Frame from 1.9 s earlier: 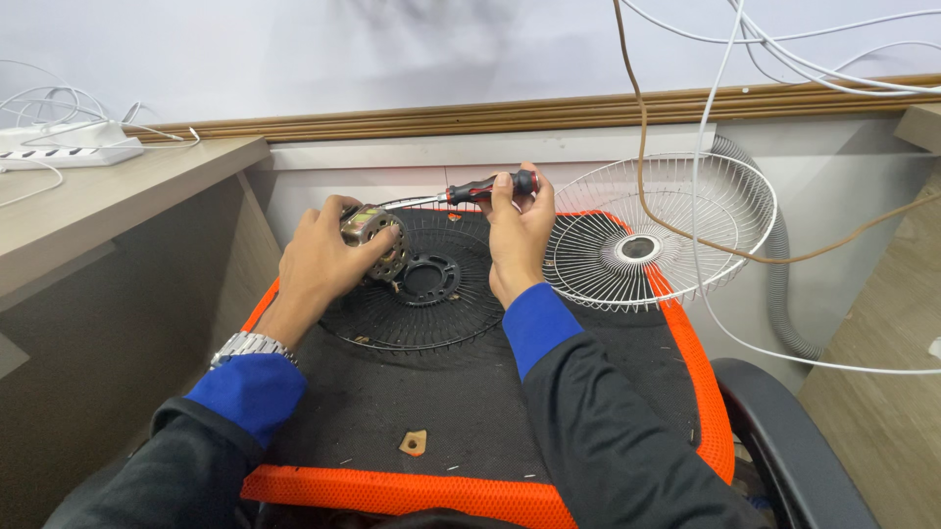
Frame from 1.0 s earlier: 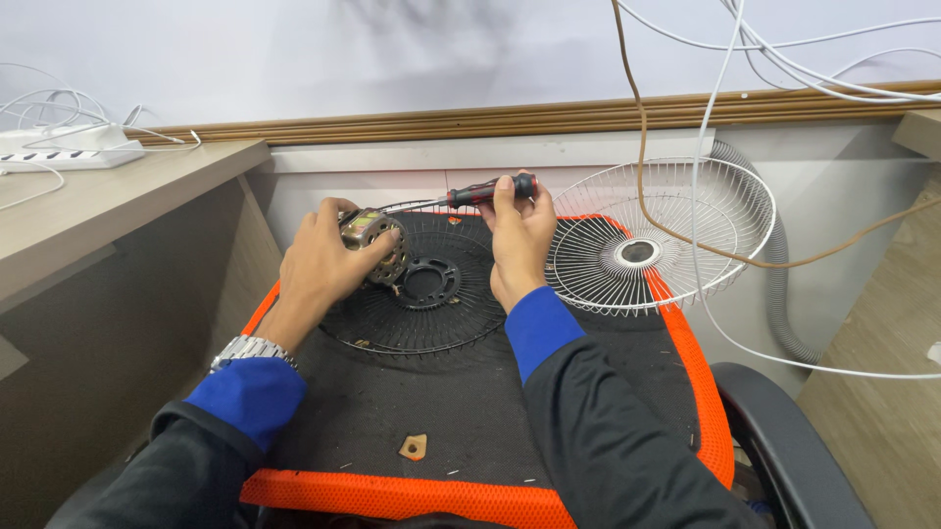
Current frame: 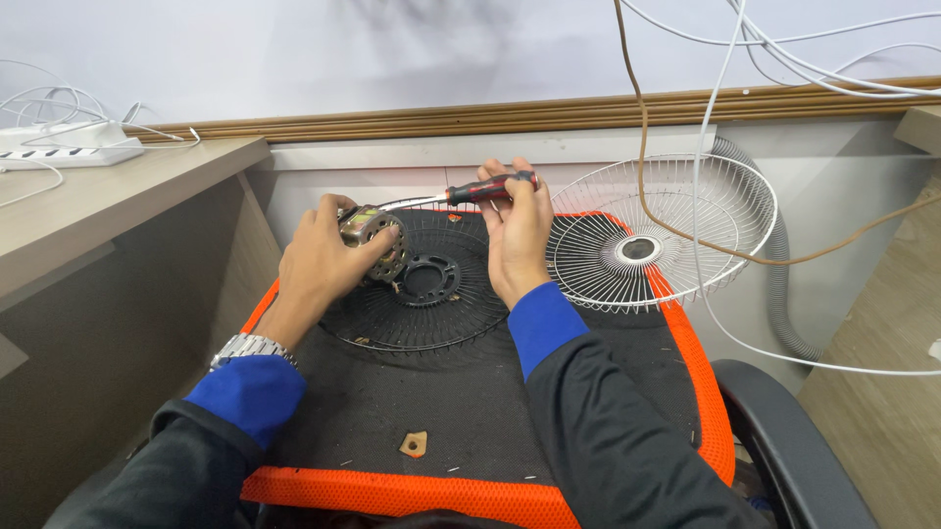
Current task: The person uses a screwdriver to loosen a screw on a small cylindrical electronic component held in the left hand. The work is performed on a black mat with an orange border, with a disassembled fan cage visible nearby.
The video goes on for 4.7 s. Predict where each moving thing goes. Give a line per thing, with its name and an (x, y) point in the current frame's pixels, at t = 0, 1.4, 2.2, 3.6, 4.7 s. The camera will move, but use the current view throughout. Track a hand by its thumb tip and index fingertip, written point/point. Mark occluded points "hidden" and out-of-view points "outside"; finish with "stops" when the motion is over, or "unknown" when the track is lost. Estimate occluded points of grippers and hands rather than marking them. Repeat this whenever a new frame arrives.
right hand: (516, 170)/(515, 156) (515, 192)/(517, 174) (510, 178)/(524, 166) (510, 178)/(524, 170) (514, 182)/(514, 176)

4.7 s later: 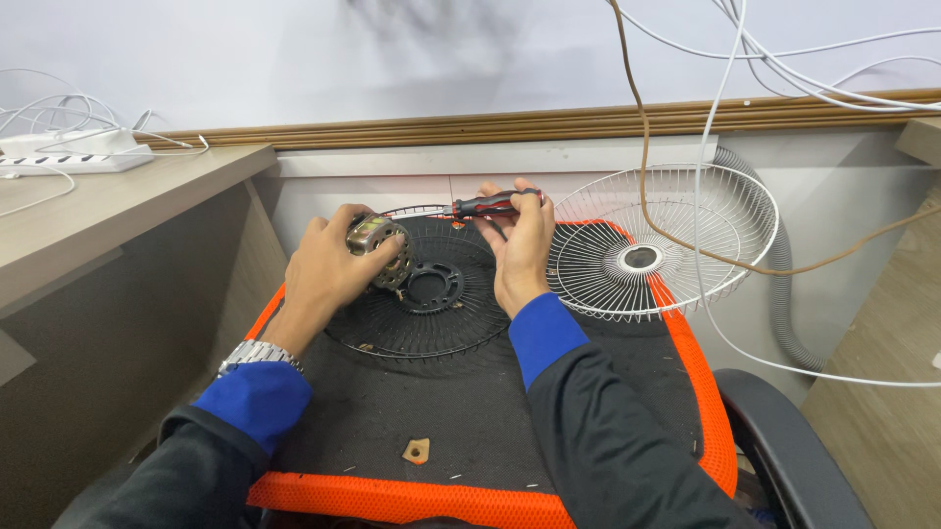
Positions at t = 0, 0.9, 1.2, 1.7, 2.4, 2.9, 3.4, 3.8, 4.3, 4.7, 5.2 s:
right hand: (517, 192)/(517, 185) (516, 190)/(519, 178) (510, 190)/(525, 178) (511, 182)/(526, 166) (520, 191)/(520, 191) (517, 187)/(516, 191) (512, 188)/(516, 189) (511, 194)/(516, 194) (508, 192)/(519, 183) (513, 186)/(519, 182) (509, 184)/(511, 180)

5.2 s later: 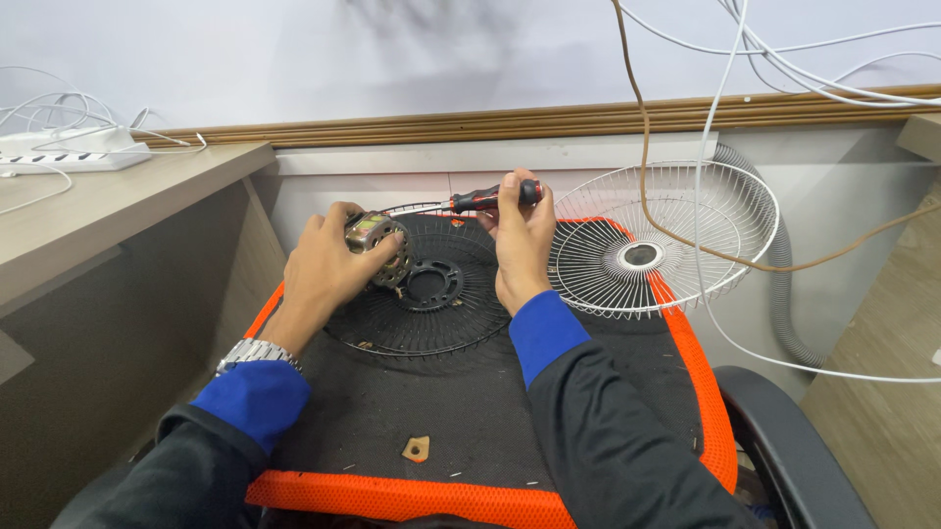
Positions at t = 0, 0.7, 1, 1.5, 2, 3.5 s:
small cylindrical metal fan motor: (378, 247) (379, 247) (381, 248) (381, 248) (383, 250) (389, 230)
red and black screwdriver: (469, 201) (498, 203) hidden hidden hidden hidden
small silver screw: hidden hidden hidden (400, 225) (442, 224) hidden
left hand: (398, 239)/(354, 213) (402, 245)/(365, 210) (403, 247)/(365, 211) (401, 248)/(370, 214) (402, 251)/(371, 216) (356, 195)/(364, 214)
right hand: (509, 181)/(511, 177) (486, 201)/(499, 180) (467, 259)/(446, 248) (408, 225)/(415, 234) (452, 233)/(460, 230) (392, 269)/(407, 197)

